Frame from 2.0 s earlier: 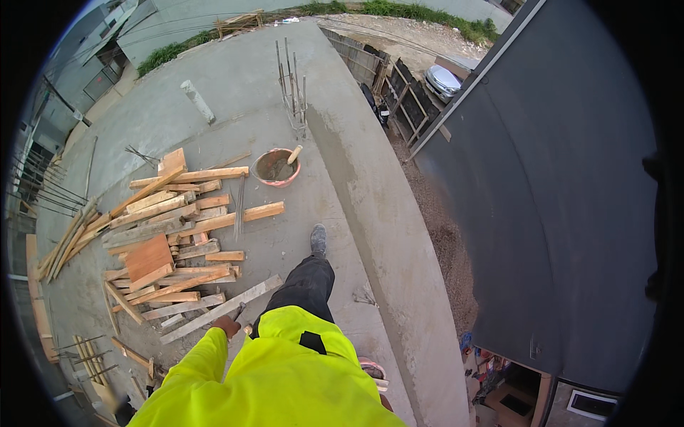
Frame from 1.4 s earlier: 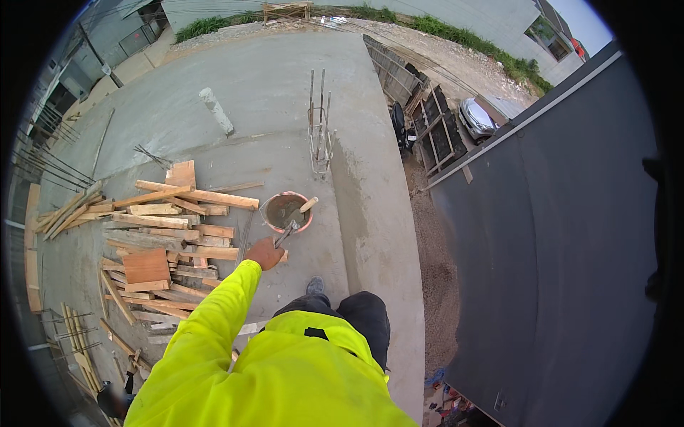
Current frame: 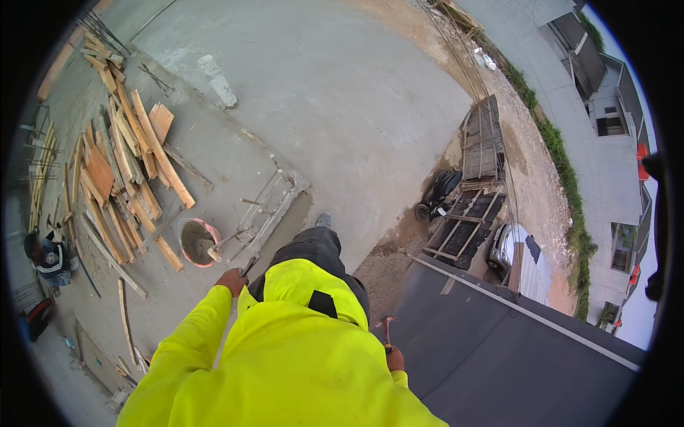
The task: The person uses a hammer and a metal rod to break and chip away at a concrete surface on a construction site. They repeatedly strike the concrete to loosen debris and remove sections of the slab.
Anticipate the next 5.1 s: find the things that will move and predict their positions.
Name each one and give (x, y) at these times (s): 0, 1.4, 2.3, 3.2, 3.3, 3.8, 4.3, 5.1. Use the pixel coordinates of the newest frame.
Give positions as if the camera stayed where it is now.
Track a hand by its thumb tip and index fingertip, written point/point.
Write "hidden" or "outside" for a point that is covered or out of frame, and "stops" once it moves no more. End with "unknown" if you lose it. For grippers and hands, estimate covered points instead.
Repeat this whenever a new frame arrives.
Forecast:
red claw hammer with black and yellow grip: (387, 334) (302, 93) (304, 157) (306, 162) (314, 167) (303, 161) (338, 167) (321, 139)
metal pincers with black and orange handles: (248, 267) (366, 192) (348, 146) (352, 152) (351, 153) (352, 153) (350, 153) (314, 174)
left hand: (246, 280)/(240, 279) (367, 182)/(369, 184) (344, 142)/(346, 142) (346, 146)/(348, 146) (346, 147)/(347, 147) (346, 147)/(348, 147) (345, 147)/(347, 146) (319, 177)/(320, 175)
right hand: (382, 352)/(390, 345) (319, 87)/(319, 87) (309, 153)/(309, 150) (317, 161)/(317, 157) (319, 164)/(317, 159) (319, 162)/(318, 158) (339, 158)/(335, 155) (318, 161)/(319, 159)

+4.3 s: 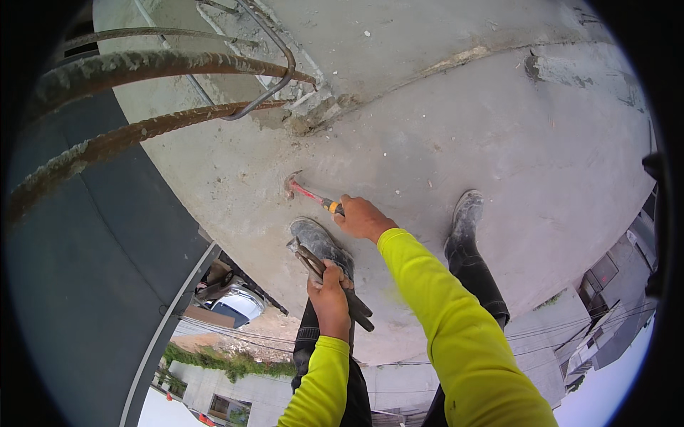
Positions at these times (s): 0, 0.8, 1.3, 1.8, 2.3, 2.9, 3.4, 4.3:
red claw hammer with black and yellow grip: (321, 200) (388, 190) (388, 190) (388, 190) (388, 190) (388, 190) (388, 190) (406, 184)
metal pincers with black and orange handles: (315, 269) (318, 150) (311, 157) (325, 159) (319, 166) (259, 168) (250, 232) (347, 220)
left hand: (333, 262)/(334, 265) (307, 160)/(315, 162) (304, 154)/(310, 160) (342, 161)/(326, 168) (307, 173)/(312, 185) (257, 197)/(264, 205) (252, 256)/(259, 269) (328, 250)/(332, 266)
right hand: (335, 212)/(346, 203) (340, 171)/(348, 172) (307, 176)/(304, 175) (340, 194)/(339, 178) (324, 200)/(315, 197) (308, 147)/(315, 134) (266, 124)/(281, 124) (420, 204)/(425, 193)

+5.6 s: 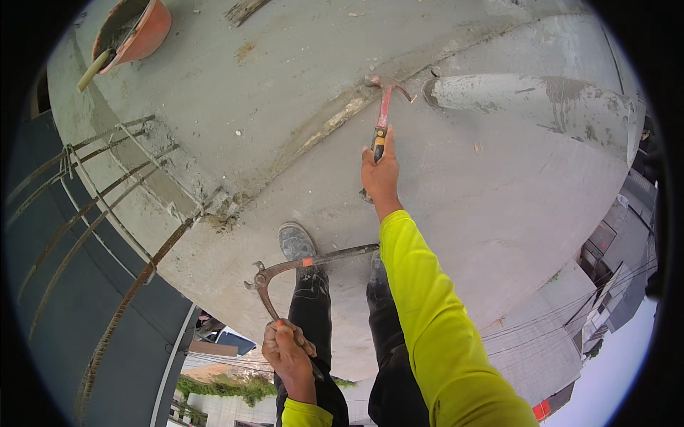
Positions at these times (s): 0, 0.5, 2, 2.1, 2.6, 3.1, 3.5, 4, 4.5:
red claw hammer with black and yellow grip: (382, 126) (391, 100) (511, 76) (507, 84) (506, 58) (515, 54) (459, 75) (420, 58) (444, 56)
metal pincers with black and orange handles: (278, 279) (284, 258) (552, 171) (547, 172) (532, 158) (527, 156) (537, 168) (556, 114) (555, 109)
left hand: (279, 324)/(292, 330) (278, 301)/(287, 313) (566, 197)/(563, 206) (560, 195)/(558, 204) (549, 182)/(547, 193) (545, 181)/(543, 193) (550, 189)/(547, 199) (571, 134)/(570, 148) (578, 132)/(576, 144)
right hand: (368, 144)/(396, 118) (371, 120)/(400, 104) (511, 94)/(516, 77) (507, 103)/(510, 84) (506, 78)/(510, 60) (511, 72)/(517, 60) (483, 101)/(472, 77) (453, 67)/(430, 56) (472, 60)/(447, 49)

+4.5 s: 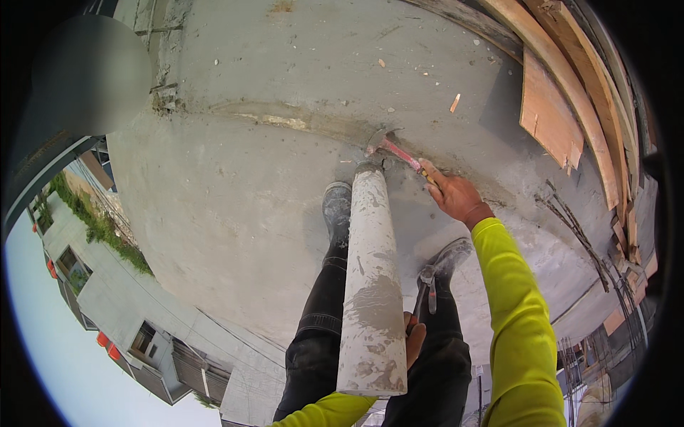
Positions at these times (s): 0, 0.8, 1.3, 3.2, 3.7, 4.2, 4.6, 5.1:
red claw hammer with black and yellow grip: (413, 162) (510, 242) (446, 221) (514, 240) (505, 270) stops
metal pincers with black and orange handles: (426, 290) (411, 299) (423, 295) (446, 279) (526, 258) (534, 237) (531, 243) (528, 236)
left hand: (417, 323)/(409, 325) (406, 322)/(399, 328) (418, 318)/(415, 325) (436, 300)/(428, 311) (527, 260)/(518, 267) (529, 236)/(522, 243) (526, 239)/(521, 245) (525, 232)/(516, 231)
right hand: (429, 188)/(422, 160) (503, 257)/(516, 246) (449, 246)/(462, 231) (515, 252)/(524, 248) (515, 274)/(515, 267) (532, 254)/(527, 253) (531, 263)/(525, 253) (525, 253)/(523, 244)

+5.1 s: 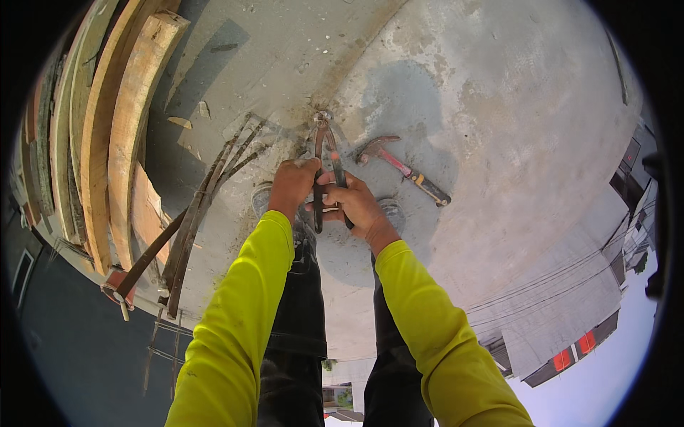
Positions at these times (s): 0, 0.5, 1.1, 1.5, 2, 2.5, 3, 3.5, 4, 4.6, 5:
red claw hammer with black and yellow grip: (404, 170) (404, 170) (404, 170) (404, 170) (392, 176) (489, 274) (577, 141) hidden hidden hidden hidden
metal pincers with black and orange handles: (326, 153) (328, 154) (300, 123) (317, 205) (305, 224) (328, 349) (440, 326) (586, 47) hidden hidden hidden
left hand: (317, 158)/(317, 171) (313, 163)/(312, 173) (282, 202)/(288, 200) (311, 218)/(317, 221) (324, 243)/(325, 244) (344, 385)/(337, 370) (485, 351)/(473, 337) (613, 88)/(603, 78) unknown
right hand: (328, 194)/(322, 182) (325, 188)/(325, 184) (300, 173)/(297, 167) (323, 254)/(311, 239) (392, 195)/(402, 181) (473, 303)/(475, 297) (577, 176)/(569, 179) unknown

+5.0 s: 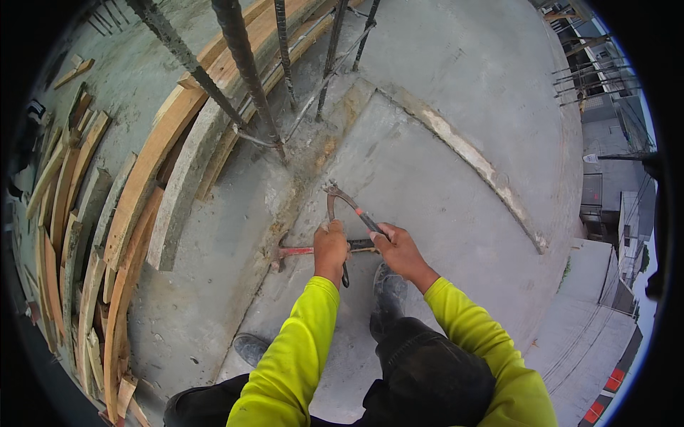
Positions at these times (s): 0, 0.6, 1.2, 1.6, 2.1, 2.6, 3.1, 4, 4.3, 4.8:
metal pincers with black and orange handles: (344, 211) (350, 170) (350, 172) (356, 178) (340, 194) (354, 185) (350, 172) (328, 184) (348, 191) (350, 189)
left hand: (334, 218)/(340, 227) (350, 179)/(355, 188) (359, 174)/(360, 179) (356, 172)/(362, 170) (344, 191)/(353, 190) (347, 192)/(353, 191) (347, 171)/(352, 176) (343, 188)/(324, 207) (353, 197)/(335, 212) (345, 192)/(343, 205)
right hand: (370, 236)/(367, 235) (392, 170)/(393, 170) (391, 172)/(393, 174) (384, 190)/(388, 194) (358, 225)/(357, 228) (389, 197)/(391, 203) (388, 172)/(389, 180) (319, 234)/(320, 229) (376, 213)/(361, 215) (371, 211)/(369, 212)

